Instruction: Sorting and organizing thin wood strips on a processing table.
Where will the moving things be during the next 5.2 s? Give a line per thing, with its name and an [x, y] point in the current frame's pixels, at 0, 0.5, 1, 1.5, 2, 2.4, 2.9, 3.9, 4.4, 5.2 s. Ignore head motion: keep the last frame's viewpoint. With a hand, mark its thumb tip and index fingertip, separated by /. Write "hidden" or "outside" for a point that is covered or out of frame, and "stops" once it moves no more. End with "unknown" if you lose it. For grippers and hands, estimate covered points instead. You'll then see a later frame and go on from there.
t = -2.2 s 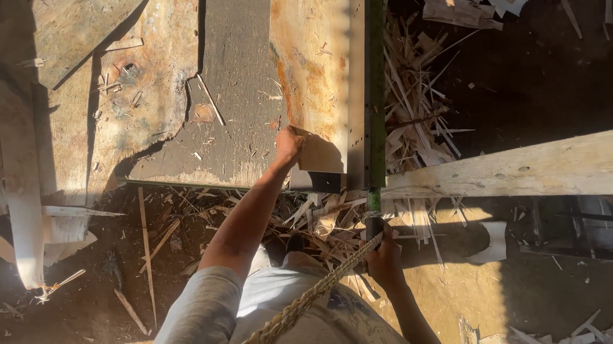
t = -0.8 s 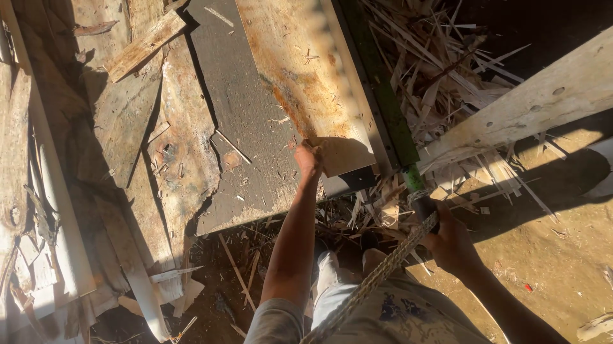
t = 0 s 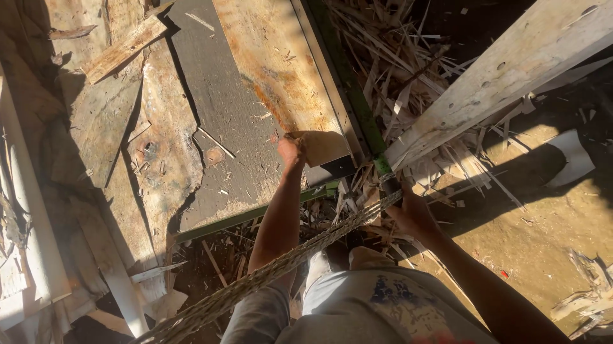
orange-stained veneer sheet: [283, 67] [279, 77] [271, 84] [270, 113] [277, 109] [272, 106] [255, 109] [265, 115] [297, 110] [289, 112]
left hand: [306, 134]/[297, 137] [307, 137]/[301, 138] [296, 150]/[291, 152] [301, 211]/[298, 209] [307, 228]/[300, 219] [311, 226]/[306, 210] [278, 201]/[301, 195] [292, 215]/[289, 202] [306, 222]/[310, 211] [290, 219]/[294, 208]
right hand: [388, 206]/[396, 186] [379, 212]/[387, 198] [398, 210]/[407, 198] [371, 237]/[362, 224] [342, 236]/[340, 228] [341, 231]/[337, 218] [287, 241]/[290, 205] [325, 217]/[316, 198] [343, 212]/[340, 199] [326, 234]/[327, 199]

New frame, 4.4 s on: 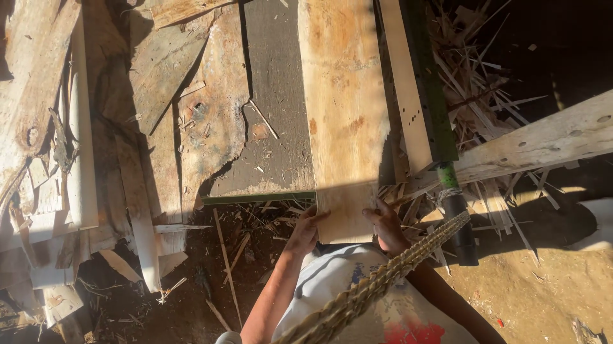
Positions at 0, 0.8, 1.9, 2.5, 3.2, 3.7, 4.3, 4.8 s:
orange-stained veneer sheet: [343, 105] [337, 105] [333, 98] [326, 83] [331, 109] [341, 106] [347, 106] [346, 103]
green cutter blade lever: [431, 91] [431, 91] [431, 91] [431, 91] [431, 91] [425, 93] [423, 89] [411, 96]
left hand: [328, 212]/[333, 203] [314, 205]/[319, 197] [313, 213]/[317, 199] [357, 220]/[334, 176] [325, 226]/[316, 216] [348, 224]/[346, 213] [362, 213]/[364, 200] [357, 207]/[359, 198]
right hand: [364, 212]/[363, 199] [344, 228]/[352, 195] [338, 227]/[347, 200] [337, 172]/[336, 153] [370, 210]/[368, 205] [445, 216]/[434, 208] [439, 229]/[438, 210] [415, 232]/[424, 213]

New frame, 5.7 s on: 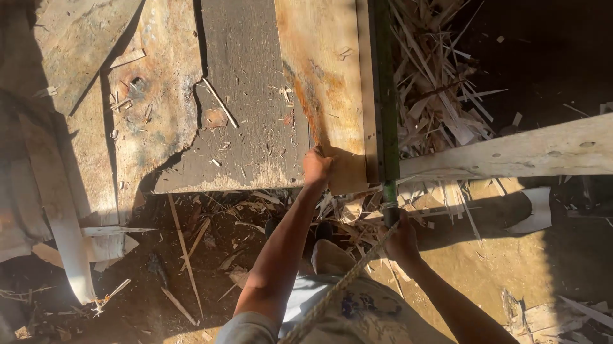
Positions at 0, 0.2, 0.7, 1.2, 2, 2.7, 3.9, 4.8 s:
orange-stained veneer sheet: [323, 76] [319, 74] [318, 70] [316, 72] [291, 93] [276, 96] [278, 87] [233, 113]
green cutter blade lever: [386, 100] [383, 100] [397, 102] [390, 103] [402, 124] [316, 139] stops
left hand: [335, 158]/[326, 153] [330, 159]/[322, 154] [328, 134]/[317, 131] [325, 127]/[314, 123] [307, 169]/[301, 171] [288, 211]/[290, 206] [302, 217]/[282, 193] [239, 207]/[234, 193]
right hand: [381, 226]/[392, 214] [374, 226]/[385, 214] [391, 223]/[402, 214] [382, 228]/[400, 210] [385, 223]/[402, 211] [333, 244]/[340, 241] [329, 229]/[312, 222] [318, 267]/[314, 251]

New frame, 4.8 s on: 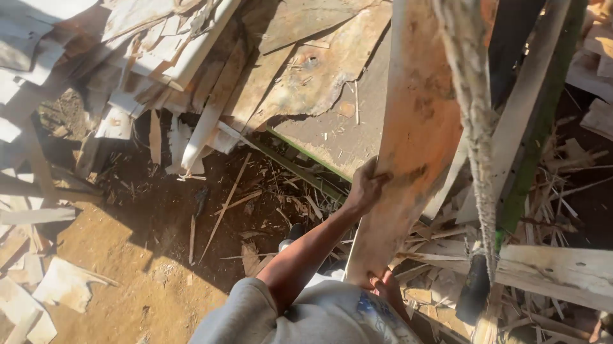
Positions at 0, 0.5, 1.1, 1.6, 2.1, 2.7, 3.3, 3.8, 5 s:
orange-stained veneer sheet: [421, 124] [184, 92] [17, 54] stops
left hand: [386, 175]/[388, 166] [172, 125]/[161, 108] [215, 203]/[218, 196] [299, 218]/[301, 216] [306, 230]/[306, 221] [173, 107]/[171, 105] [132, 54]/[142, 60] [130, 42]/[140, 51] [157, 79]/[160, 72]
right hand: [372, 278]/[374, 266] [283, 206]/[281, 193] [200, 207]/[195, 201] [296, 225]/[294, 216] [317, 248]/[316, 241] [265, 177]/[265, 173] [204, 103]/[204, 103] [150, 81]/[151, 79] outside

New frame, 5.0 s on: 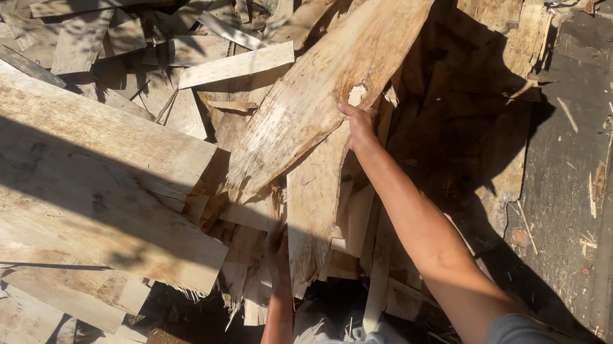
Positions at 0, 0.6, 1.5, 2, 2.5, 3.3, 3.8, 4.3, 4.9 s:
veneer sheet with knot hole: [335, 81] [480, 128] [484, 151] stops
narrow pale wood strip: hidden [333, 122] [365, 100] [296, 125] [572, 158] hidden hidden hidden hidden
dark bark scrap: [349, 153] [349, 153] [377, 190] [291, 182] hidden hidden hidden hidden hidden
bunch of veneer offcuts: hidden [311, 148] [311, 148] [311, 148] [311, 148] [311, 148] [315, 151] [397, 136] [501, 127]
left hand: [293, 230]/[288, 215] [328, 221]/[308, 205] [280, 210]/[251, 203] [315, 223]/[312, 213] [287, 180]/[265, 171] [317, 210]/[318, 201] [318, 231]/[294, 214] [331, 236]/[297, 215] [300, 189]/[269, 177]
right hand: [341, 104]/[357, 104] [493, 153]/[530, 137] [383, 165]/[384, 163] [304, 196]/[309, 206] [612, 171]/[598, 156] [392, 166]/[411, 151] [326, 138]/[344, 125] [416, 147]/[424, 135] [469, 172]/[495, 158]

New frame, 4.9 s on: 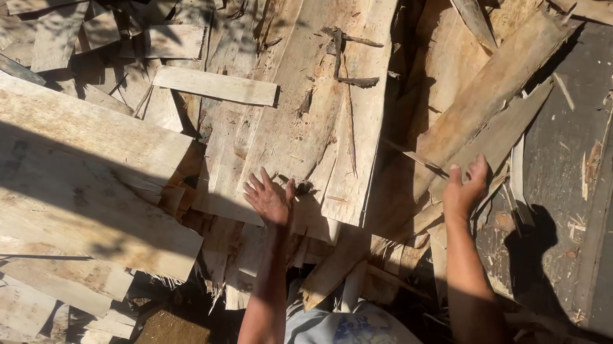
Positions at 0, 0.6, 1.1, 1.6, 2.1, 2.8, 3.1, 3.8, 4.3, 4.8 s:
bunch of veneer offcuts: [479, 124] [515, 148] stops
wide split veneer sheet: [326, 105] [358, 121] [458, 147] outside outside outside [500, 197] [429, 199] [449, 215] [522, 252]
left hand: [291, 182]/[261, 170] [287, 175]/[284, 172] [323, 214]/[338, 177] [588, 254]/[594, 215] outside [448, 218]/[441, 189] [363, 218]/[362, 208] [351, 258]/[349, 239] [339, 271]/[334, 251] [368, 303]/[362, 285]
right hand: [455, 167]/[481, 154] [387, 189]/[391, 172] [431, 217]/[437, 197] outside outside [567, 252]/[567, 223] [450, 235]/[473, 220] [410, 222]/[412, 210] [489, 217]/[525, 206] [451, 202]/[466, 189]

